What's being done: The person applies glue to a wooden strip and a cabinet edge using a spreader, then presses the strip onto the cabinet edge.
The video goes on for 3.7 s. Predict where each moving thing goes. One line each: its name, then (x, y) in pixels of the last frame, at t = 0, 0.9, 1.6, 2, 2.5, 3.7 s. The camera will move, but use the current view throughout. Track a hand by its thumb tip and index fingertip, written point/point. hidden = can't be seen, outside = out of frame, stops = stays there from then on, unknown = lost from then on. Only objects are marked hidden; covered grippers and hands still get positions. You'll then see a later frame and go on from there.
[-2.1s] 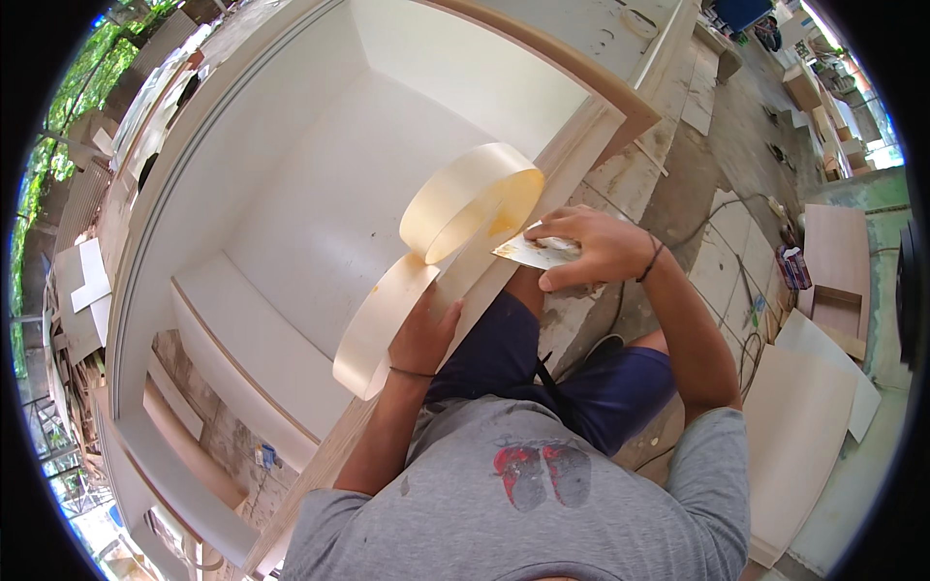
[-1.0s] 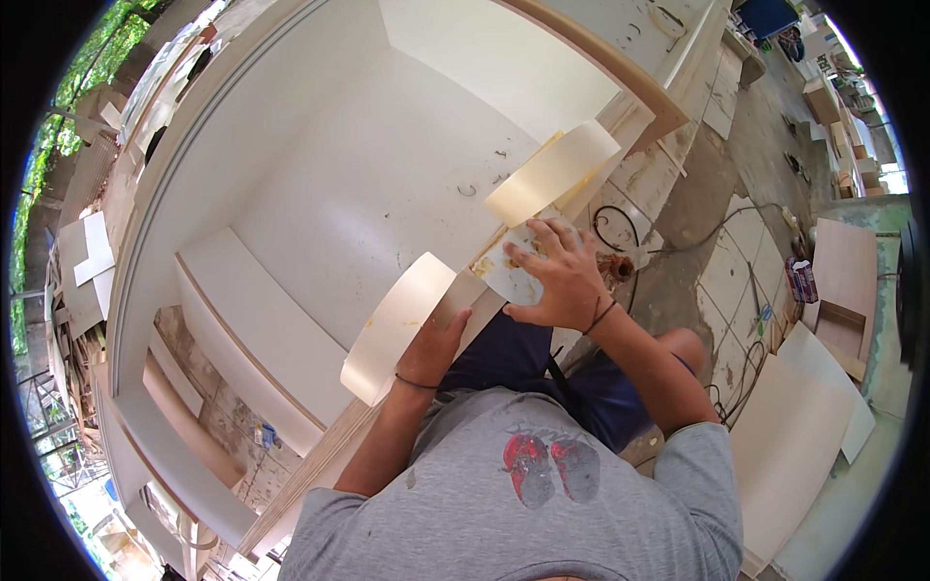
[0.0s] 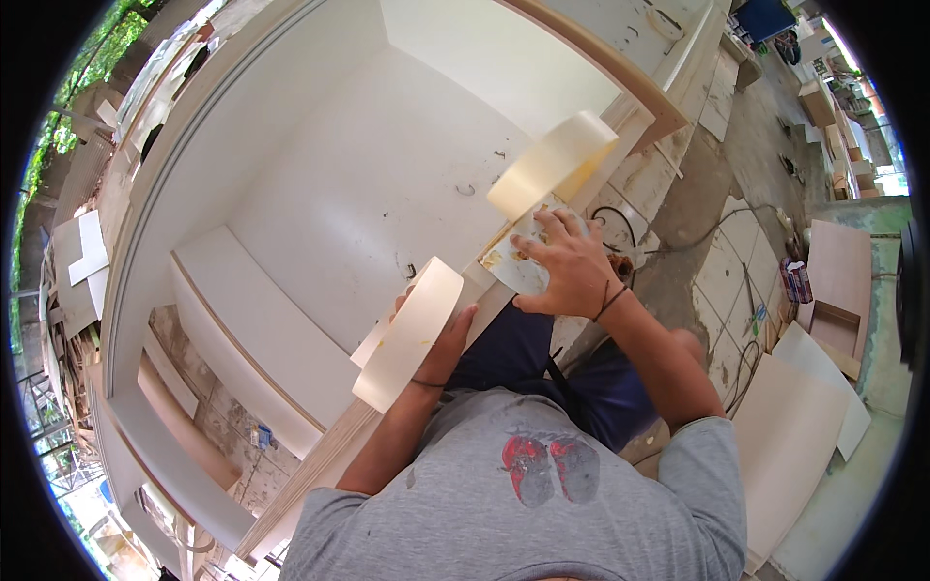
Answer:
curled wood veneer edge strip: (474, 267) (471, 265) (455, 237) (466, 222) (450, 252) (466, 251)
white glue-stained spreader: (526, 250) (548, 269) (576, 242) (546, 225) (517, 255) (519, 226)
left hand: (471, 311)/(446, 290) (460, 298)/(437, 273) (461, 268)/(434, 249) (477, 256)/(453, 235) (454, 289)/(433, 261) (470, 285)/(449, 256)
right hand: (524, 299)/(519, 241) (543, 319)/(539, 261) (647, 216)/(569, 206) (568, 219)/(528, 202) (515, 298)/(512, 235) (522, 271)/(516, 211)

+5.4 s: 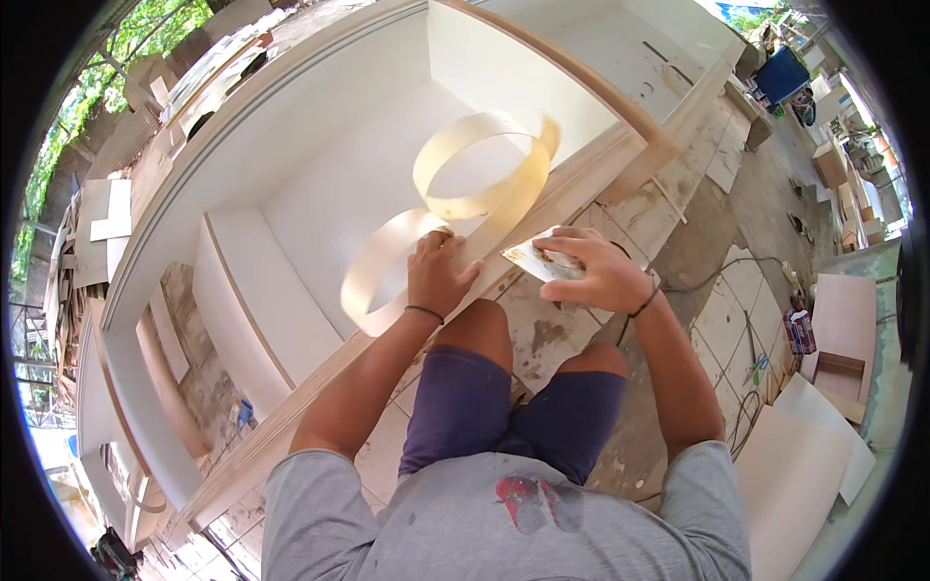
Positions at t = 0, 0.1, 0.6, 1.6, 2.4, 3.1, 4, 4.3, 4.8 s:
curled wood veneer edge strip: (474, 240) (484, 233) (471, 231) (448, 268) (448, 270) (450, 267) (417, 259) (406, 257) (411, 281)
white glue-stained spreader: (541, 257) (550, 247) (540, 242) (496, 260) (490, 252) (499, 279) (505, 270) (486, 270) (466, 287)
left hand: (481, 264)/(465, 240) (487, 264)/(472, 239) (485, 261)/(466, 239) (443, 303)/(432, 284) (444, 305)/(424, 282) (441, 299)/(432, 283) (452, 290)/(434, 266) (428, 294)/(418, 290) (412, 323)/(404, 304)
right hand: (554, 288)/(540, 240) (566, 262)/(530, 235) (561, 235)/(528, 223) (491, 304)/(495, 253) (486, 293)/(489, 244) (502, 320)/(501, 263) (536, 276)/(498, 249) (499, 288)/(478, 256) (470, 325)/(465, 273)

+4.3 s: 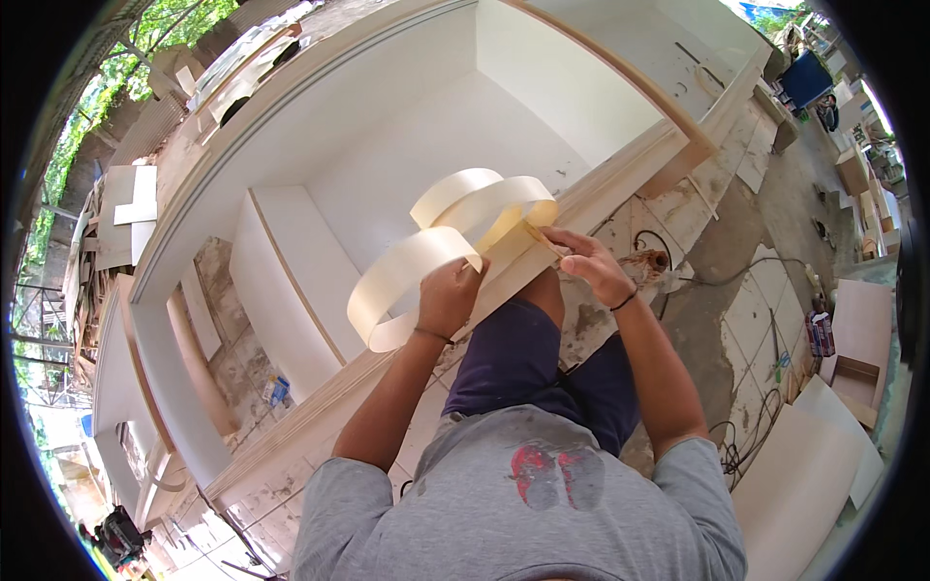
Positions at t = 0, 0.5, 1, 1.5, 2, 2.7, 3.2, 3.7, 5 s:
curled wood veneer edge strip: (468, 232) (470, 256) (484, 249) (484, 253) (501, 255) (496, 257) (499, 257) (497, 254) (464, 259)
white glue-stained spreader: (549, 244) (530, 260) (535, 255) (538, 252) (546, 238) (536, 236) (551, 243) (559, 246) (552, 257)
left hand: (491, 267)/(477, 266) (470, 298)/(462, 279) (487, 287)/(471, 264) (489, 286)/(476, 268) (493, 290)/(480, 268) (492, 286)/(484, 270) (488, 286)/(478, 270) (491, 286)/(474, 262) (477, 298)/(463, 277)
right hand: (564, 259)/(539, 232) (534, 296)/(527, 247) (518, 297)/(524, 249) (529, 294)/(533, 244) (536, 276)/(542, 230) (533, 275)/(536, 232) (546, 283)/(549, 240) (553, 284)/(557, 240) (568, 268)/(540, 240)

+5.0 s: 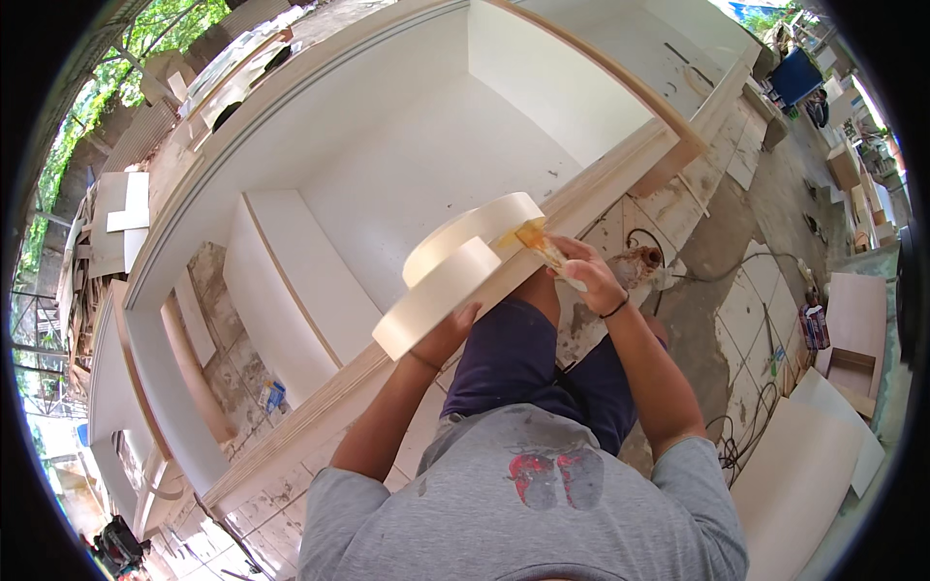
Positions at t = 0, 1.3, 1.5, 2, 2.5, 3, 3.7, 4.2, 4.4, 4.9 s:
curled wood veneer edge strip: (462, 259) (466, 283) (467, 284) (467, 282) (471, 276) (400, 292) (442, 266) (444, 273) (418, 253) (413, 262)
white glue-stained spreader: (549, 254) (517, 257) (516, 257) (525, 263) (537, 278) (607, 265) (532, 266) (566, 242) (577, 255) (675, 311)
left hand: (475, 297)/(461, 276) (455, 311)/(439, 288) (453, 313)/(438, 289) (455, 315)/(440, 291) (455, 313)/(440, 289) (455, 311)/(444, 287) (453, 305)/(464, 276) (456, 308)/(449, 282) (450, 300)/(449, 276) (422, 264)/(425, 266)
right hand: (565, 264)/(536, 238) (512, 297)/(516, 249) (515, 301)/(517, 254) (522, 306)/(522, 259) (532, 322)/(535, 275) (672, 247)/(602, 228) (556, 295)/(518, 252) (599, 241)/(559, 230) (631, 250)/(567, 229) (735, 339)/(698, 283)

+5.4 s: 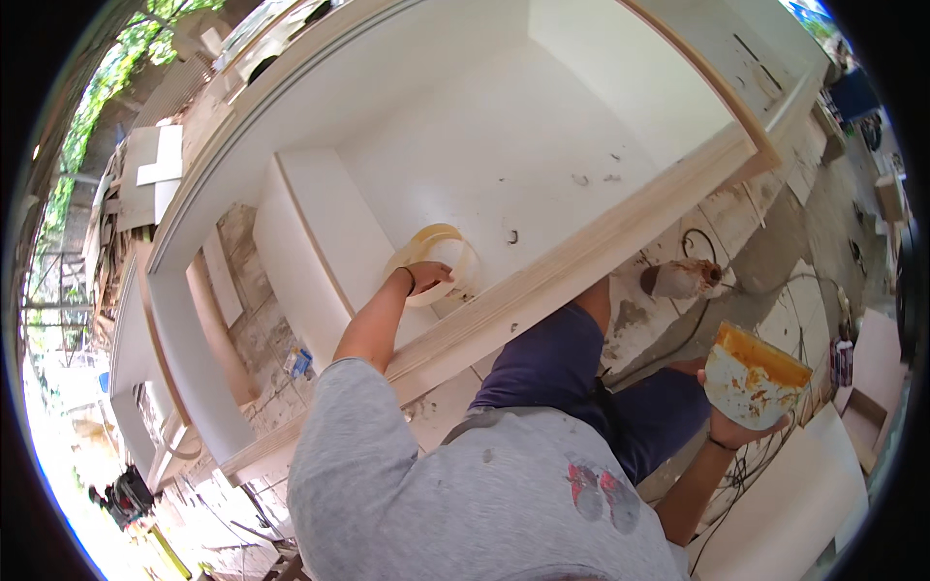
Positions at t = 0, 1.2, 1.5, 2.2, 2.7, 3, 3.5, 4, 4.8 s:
white glue-stained spreader: (753, 378) (751, 419) (749, 414) (750, 391) (736, 389) (733, 390) (713, 383) stops
rag-wrapped glue bottle: (680, 279) (669, 264) (679, 255) (793, 313) (749, 337) (747, 334) (734, 323) (725, 317) (719, 307)
left hand: (453, 275)/(455, 274) (671, 282)/(637, 243) (676, 276)/(661, 246) (774, 313)/(791, 257) (744, 338)/(738, 310) (743, 343)/(736, 306) (735, 339)/(719, 297) stops
right hand: (785, 427)/(773, 360) (771, 454)/(768, 405) (769, 448)/(766, 400) (766, 427)/(771, 383) (754, 404)/(741, 374) (748, 399)/(737, 376) (730, 386)/(711, 369) (731, 386)/(709, 367) (740, 384)/(717, 365)

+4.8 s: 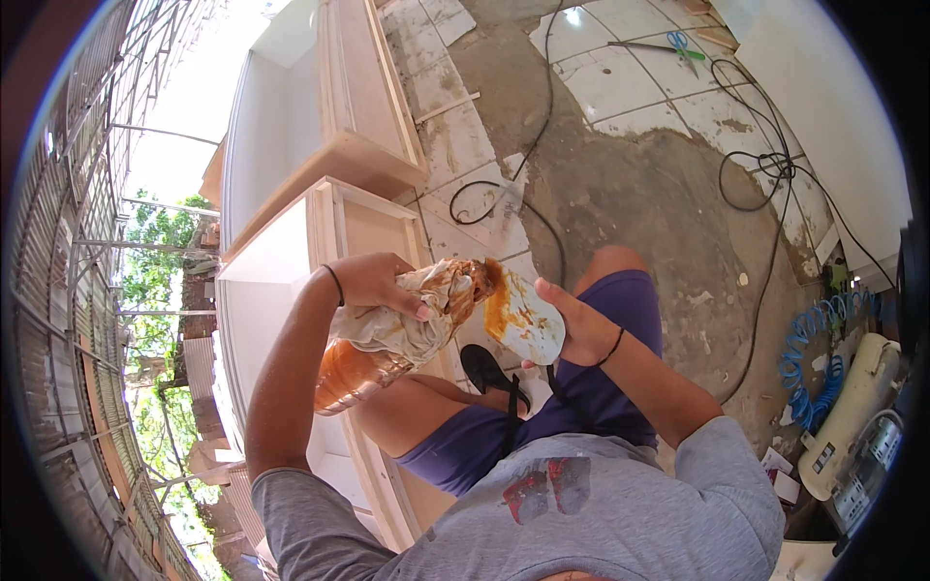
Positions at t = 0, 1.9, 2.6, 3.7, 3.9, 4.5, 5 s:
curled wood veneer edge strip: hidden (375, 463) (437, 438) (281, 420) (285, 431) (306, 448) (340, 416)
white glue-stained spreader: (522, 312) (514, 191) (525, 192) (385, 343) (372, 346) (330, 425) (345, 449)
rag-wrapped glue bottle: (398, 328) (483, 280) stops
left hand: (425, 321)/(410, 300) (474, 315)/(456, 289) (421, 461)/(407, 462) (285, 450)/(273, 456) (288, 469)/(274, 478) (300, 496)/(289, 494) (341, 481)/(348, 478)
right hand: (540, 276)/(504, 305) (580, 144)/(497, 166) (529, 175)/(523, 157) (407, 314)/(356, 320) (391, 308)/(344, 319) (325, 380)/(303, 409) (341, 406)/(327, 441)

